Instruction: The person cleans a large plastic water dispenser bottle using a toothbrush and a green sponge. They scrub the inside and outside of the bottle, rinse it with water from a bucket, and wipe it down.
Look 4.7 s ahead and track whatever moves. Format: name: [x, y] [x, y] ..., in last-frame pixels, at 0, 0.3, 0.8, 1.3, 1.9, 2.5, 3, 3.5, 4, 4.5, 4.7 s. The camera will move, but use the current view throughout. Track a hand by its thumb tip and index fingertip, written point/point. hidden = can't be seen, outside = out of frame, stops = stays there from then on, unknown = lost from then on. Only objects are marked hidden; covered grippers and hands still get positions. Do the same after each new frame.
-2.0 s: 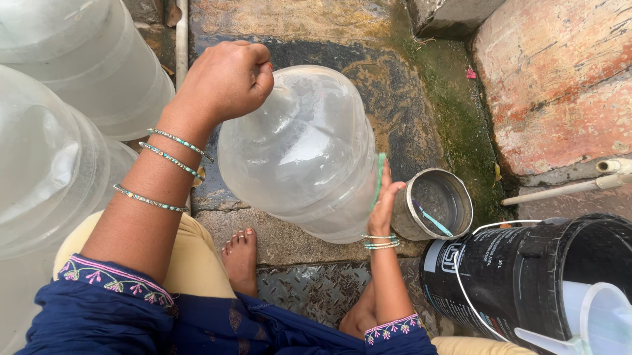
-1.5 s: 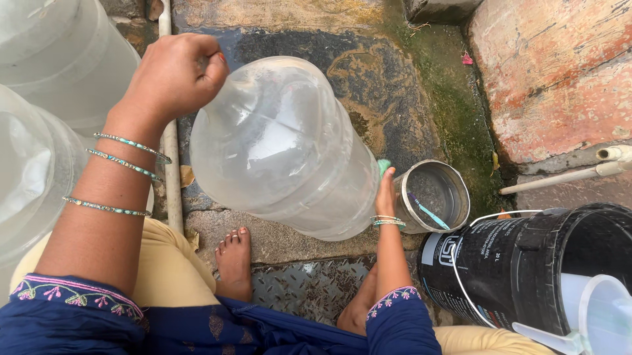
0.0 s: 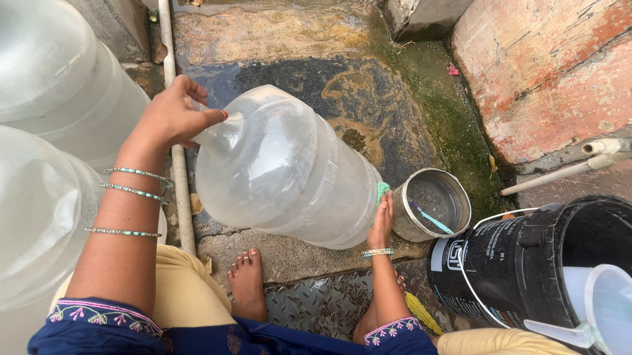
large clear plastic water bottle: [286, 168] [293, 164] [300, 173] [300, 163] [340, 170] [342, 168] [322, 180] [340, 164] [334, 155] [306, 147] [311, 152]
green sponge scrub pad: [382, 191] [329, 191] [330, 100] [314, 170] [283, 187] [367, 210] [362, 216] [395, 185] [281, 179] [337, 197] [381, 137]
left hand: [226, 114]/[202, 97] [243, 113]/[221, 96] [262, 125]/[260, 119] [285, 137]/[278, 119] [385, 190]/[364, 160] [386, 172]/[366, 151] [359, 190]/[341, 161] [387, 176]/[374, 145] [384, 157]/[358, 129] [333, 146]/[317, 113] [321, 155]/[315, 123]
right hand: [388, 198]/[389, 184] [301, 243]/[325, 196] [357, 94]/[324, 98] [299, 204]/[288, 177] [267, 224]/[287, 184] [306, 234]/[315, 201] [303, 241]/[312, 214] [353, 219]/[379, 179] [268, 224]/[280, 184] [310, 228]/[310, 201] [379, 180]/[379, 133]

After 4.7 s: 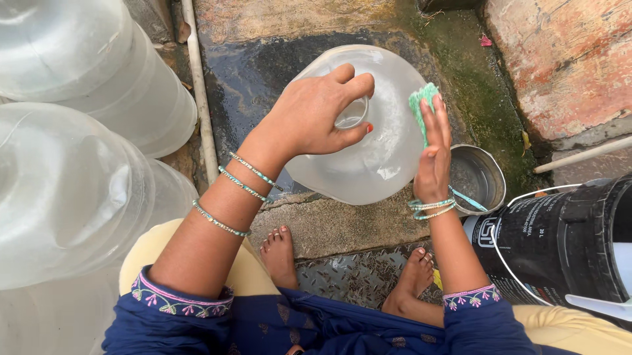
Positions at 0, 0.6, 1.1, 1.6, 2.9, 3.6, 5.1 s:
large clear plastic water bottle: [355, 124] [358, 126] [355, 126] [350, 117] [328, 109] [318, 125] [317, 122]
green sponge scrub pad: [425, 108] [392, 141] [484, 166] [439, 133] [344, 119] [401, 191] [345, 169]
left hand: [366, 127]/[361, 94] [355, 131]/[351, 102] [323, 116]/[317, 90] [312, 100]/[310, 75] [272, 80]/[269, 72] [271, 60]/[261, 57] [273, 56]/[255, 49]
right hand: [423, 153]/[420, 106] [372, 181]/[384, 143] [476, 163]/[479, 160] [451, 134]/[450, 124] [342, 162]/[342, 123] [410, 168]/[392, 163] [343, 177]/[348, 153]

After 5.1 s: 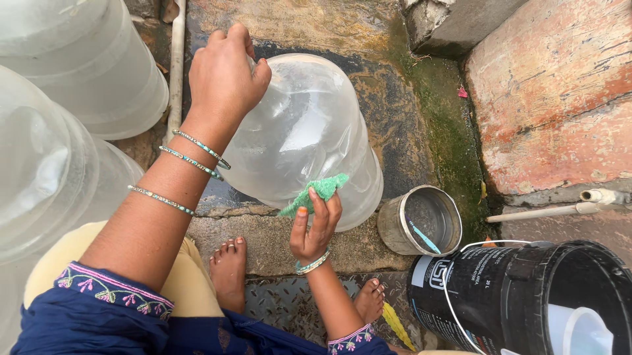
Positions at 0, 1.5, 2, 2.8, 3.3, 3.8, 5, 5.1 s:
large clear plastic water bottle: [296, 140] [342, 151] [322, 131] [324, 135] [309, 160] [311, 154] [324, 137] [332, 137]
green sponge scrub pad: [316, 193] [285, 151] [356, 182] [362, 186] [369, 170] [350, 181] [355, 237] [355, 237]
left hand: [263, 64]/[245, 52] [396, 183]/[386, 147] [339, 143]/[347, 109] [313, 84]/[308, 64] [262, 89]/[266, 75] [253, 74]/[258, 59] [340, 106]/[340, 84] [325, 85]/[320, 63]
right hand: [313, 202]/[322, 178] [257, 190]/[284, 150] [325, 202]/[351, 172] [334, 207]/[372, 182] [360, 192]/[374, 167] [340, 203]/[361, 172] [405, 200]/[401, 206] [374, 213]/[375, 222]

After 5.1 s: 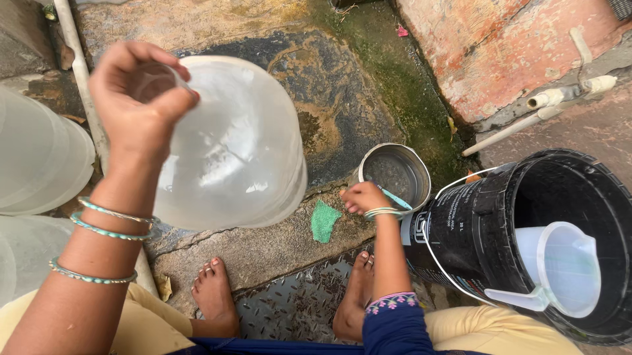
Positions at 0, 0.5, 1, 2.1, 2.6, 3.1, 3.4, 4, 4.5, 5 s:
large clear plastic water bottle: [222, 143] [220, 156] [257, 180] [246, 179] [239, 165] [238, 166] [238, 161] [231, 167] stops
green sponge scrub pad: [324, 221] [352, 189] [391, 187] [317, 160] [327, 178] [342, 146] [323, 228] [362, 191] [390, 164] [312, 164]
left hand: [186, 91]/[166, 71] [54, 92]/[52, 88] [133, 162]/[127, 161] [221, 142]/[215, 121] [306, 148]/[301, 126] [299, 160]/[300, 137] [301, 151]/[301, 130] [295, 159]/[295, 136] [294, 160]/[293, 136] [293, 148]/[296, 131]
right hand: [336, 191]/[342, 199] [368, 187]/[364, 180] [388, 173]/[391, 171] [313, 170]/[319, 156] [320, 204]/[333, 184] [352, 147]/[321, 143] [354, 192]/[321, 196] [341, 187]/[327, 186] [389, 165]/[391, 162] [316, 187]/[319, 174]

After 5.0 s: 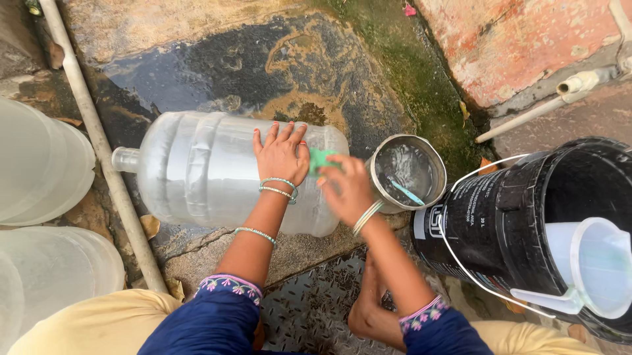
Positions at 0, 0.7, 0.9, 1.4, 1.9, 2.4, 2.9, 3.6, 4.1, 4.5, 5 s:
large clear plastic water bottle: [240, 173] [242, 175] [242, 175] [246, 172] [262, 181] [261, 181] [252, 183] [262, 170] [261, 159] [267, 183] [269, 182]
green sponge scrub pad: [323, 162] [360, 163] [369, 164] [392, 165] [406, 146] [279, 156] [191, 155] [229, 188] [368, 141] [358, 120] [233, 165]
left hand: [302, 145]/[304, 126] [304, 144]/[303, 132] [303, 140]/[303, 129] [309, 127]/[305, 121] [221, 147]/[197, 134] [187, 163]/[163, 150] [155, 176]/[147, 156] [191, 161]/[160, 145] [147, 171]/[142, 160] [188, 160]/[160, 151] [167, 155]/[167, 153]
right hand: [327, 185]/[330, 171] [347, 125]/[320, 131] [348, 178]/[324, 179] [393, 165]/[393, 158] [412, 137]/[407, 132] [274, 173]/[278, 149] [192, 173]/[191, 154] [212, 223]/[215, 190] [346, 143]/[367, 132] [337, 116]/[362, 112] [238, 179]/[242, 152]

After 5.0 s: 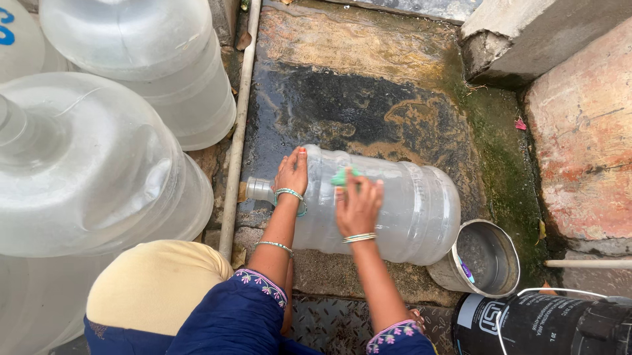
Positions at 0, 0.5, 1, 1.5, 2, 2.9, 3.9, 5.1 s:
large clear plastic water bottle: [365, 205] [367, 203] [367, 187] [361, 199] [366, 197] [362, 183] [365, 197] [360, 174]
green sponge scrub pad: [346, 177] [369, 184] [457, 207] [454, 184] [358, 200] [442, 204] [313, 152] hidden
left hand: [305, 146]/[297, 144] [306, 142]/[298, 142] [297, 144]/[293, 136] [310, 154]/[286, 143] [313, 149]/[292, 141] [302, 126]/[293, 123] [298, 145]/[296, 136] [285, 148]/[283, 143]
right hand: [346, 190]/[356, 172] [352, 191]/[366, 174] [443, 210]/[460, 201] [442, 183]/[452, 187] [344, 218]/[357, 197] [416, 210]/[442, 202] [309, 168]/[311, 152] [434, 203]/[436, 204]

